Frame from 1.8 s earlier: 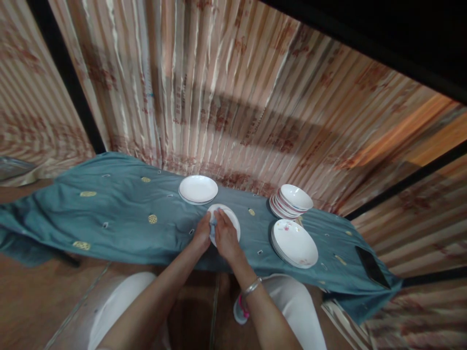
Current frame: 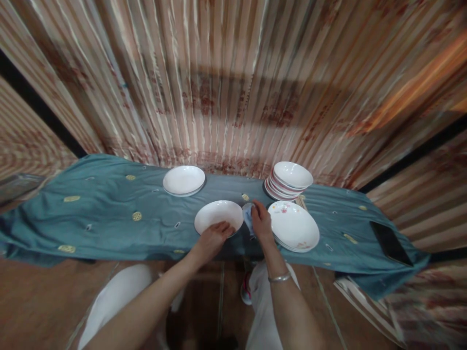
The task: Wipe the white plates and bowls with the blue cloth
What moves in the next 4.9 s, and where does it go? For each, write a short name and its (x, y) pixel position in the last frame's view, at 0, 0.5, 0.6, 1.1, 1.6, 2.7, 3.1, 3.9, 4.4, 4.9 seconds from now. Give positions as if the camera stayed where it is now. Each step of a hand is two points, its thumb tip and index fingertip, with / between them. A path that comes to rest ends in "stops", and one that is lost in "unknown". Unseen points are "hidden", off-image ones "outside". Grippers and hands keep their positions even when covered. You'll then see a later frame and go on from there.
blue cloth: (249, 217) (233, 216) (232, 222) (224, 214) (207, 218) (225, 233) (215, 219) (234, 211) (218, 205) (196, 219)
left hand: (223, 236)/(235, 232) (222, 250)/(227, 227) (215, 239)/(217, 219) (201, 231)/(199, 221) (199, 232)/(200, 222) (202, 231)/(201, 220) (202, 231)/(200, 220) (200, 229)/(198, 219) stops
right hand: (253, 207)/(250, 201) (236, 214)/(234, 207) (234, 217)/(232, 210) (229, 213)/(225, 213) (210, 219)/(203, 211) (231, 233)/(223, 232) (220, 221)/(213, 220) (239, 210)/(234, 208) (218, 202)/(214, 202) (201, 218)/(191, 217)

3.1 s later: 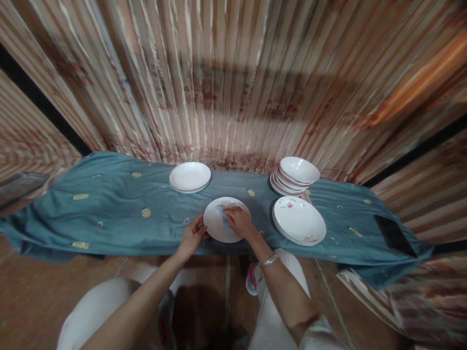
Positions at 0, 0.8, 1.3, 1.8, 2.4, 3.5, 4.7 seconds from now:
blue cloth: (223, 214) (240, 206) (224, 201) (204, 215) (208, 232) (242, 208) (325, 216)
white plate: (227, 219) (227, 218) (227, 220) (228, 220) hidden (226, 218) (299, 213)
right hand: (228, 217)/(221, 216) (245, 205)/(240, 203) (225, 198)/(220, 198) (208, 214)/(199, 213) (216, 239)/(206, 235) (248, 211)/(245, 203) (329, 220)/(321, 218)

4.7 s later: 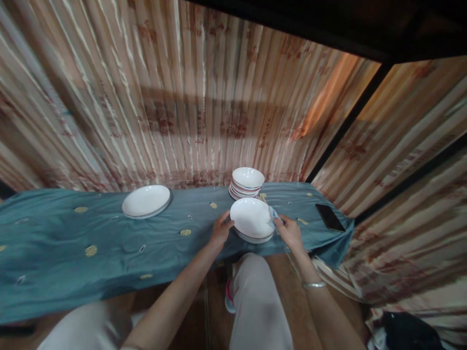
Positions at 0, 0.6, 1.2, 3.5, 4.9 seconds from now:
blue cloth: (274, 215) (275, 216) (255, 216) (201, 255) (185, 217)
white plate: (146, 200) (146, 200) (146, 200) (182, 233) (178, 232)
left hand: (235, 220)/(234, 211) (236, 225)/(237, 213) (228, 227)/(220, 214) (161, 233)/(165, 230) (161, 238)/(161, 228)
right hand: (276, 218)/(272, 217) (276, 218)/(275, 219) (260, 214)/(257, 214) (203, 233)/(205, 250) (188, 220)/(185, 219)

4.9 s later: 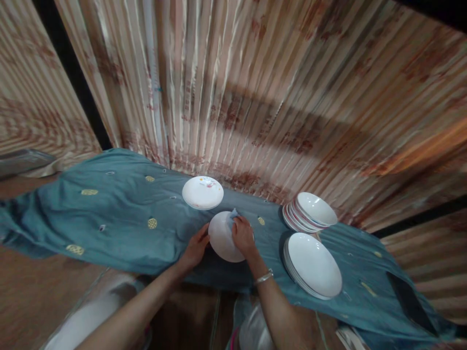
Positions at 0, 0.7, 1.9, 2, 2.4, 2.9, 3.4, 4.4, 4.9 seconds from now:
blue cloth: (233, 219) (212, 239) (225, 226) (220, 227) (217, 246) (237, 243) (240, 224) (221, 216) (209, 223)
right hand: (235, 224)/(232, 221) (217, 246)/(206, 244) (232, 231)/(223, 228) (228, 234)/(218, 230) (230, 253)/(216, 253) (247, 244)/(236, 245) (248, 226)/(240, 222) (228, 224)/(220, 214) (218, 231)/(209, 223)

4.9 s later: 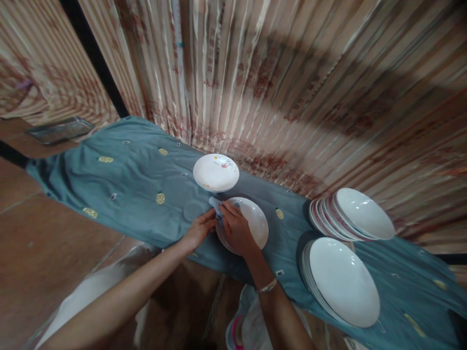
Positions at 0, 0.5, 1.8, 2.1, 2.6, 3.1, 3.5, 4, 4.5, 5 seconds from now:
blue cloth: (216, 206) (214, 224) (253, 232) (255, 224) (254, 210) (248, 202) (249, 201) (237, 201) (227, 211) (244, 223)
left hand: (221, 221)/(225, 210) (214, 215)/(221, 212) (223, 218)/(222, 208) stops
right hand: (225, 217)/(216, 206) (218, 234)/(208, 228) (261, 239)/(252, 230) (265, 231)/(256, 222) (264, 215)/(256, 207) (254, 210)/(250, 199) (240, 209)/(244, 197) (231, 211)/(233, 196) (232, 214)/(227, 208) (254, 226)/(250, 214)

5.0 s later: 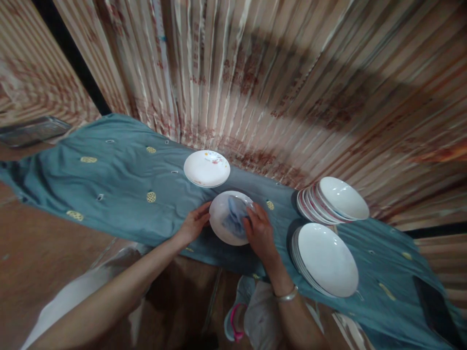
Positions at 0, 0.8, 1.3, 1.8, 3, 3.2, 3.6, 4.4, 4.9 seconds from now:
blue cloth: (236, 216) (241, 196) (224, 192) (210, 200) (237, 237) (243, 235) (251, 224) (248, 204) (241, 198)
left hand: (215, 214)/(217, 203) (216, 214)/(218, 203) (216, 215)/(218, 203) (206, 205)/(208, 209) (216, 213)/(214, 205) stops
right hand: (246, 218)/(242, 207) (239, 207)/(236, 195) (224, 206)/(219, 193) (212, 215)/(205, 201) (244, 246)/(233, 245) (249, 244)/(239, 242) (261, 233)/(250, 230) (256, 212)/(246, 206) (249, 206)/(241, 193)

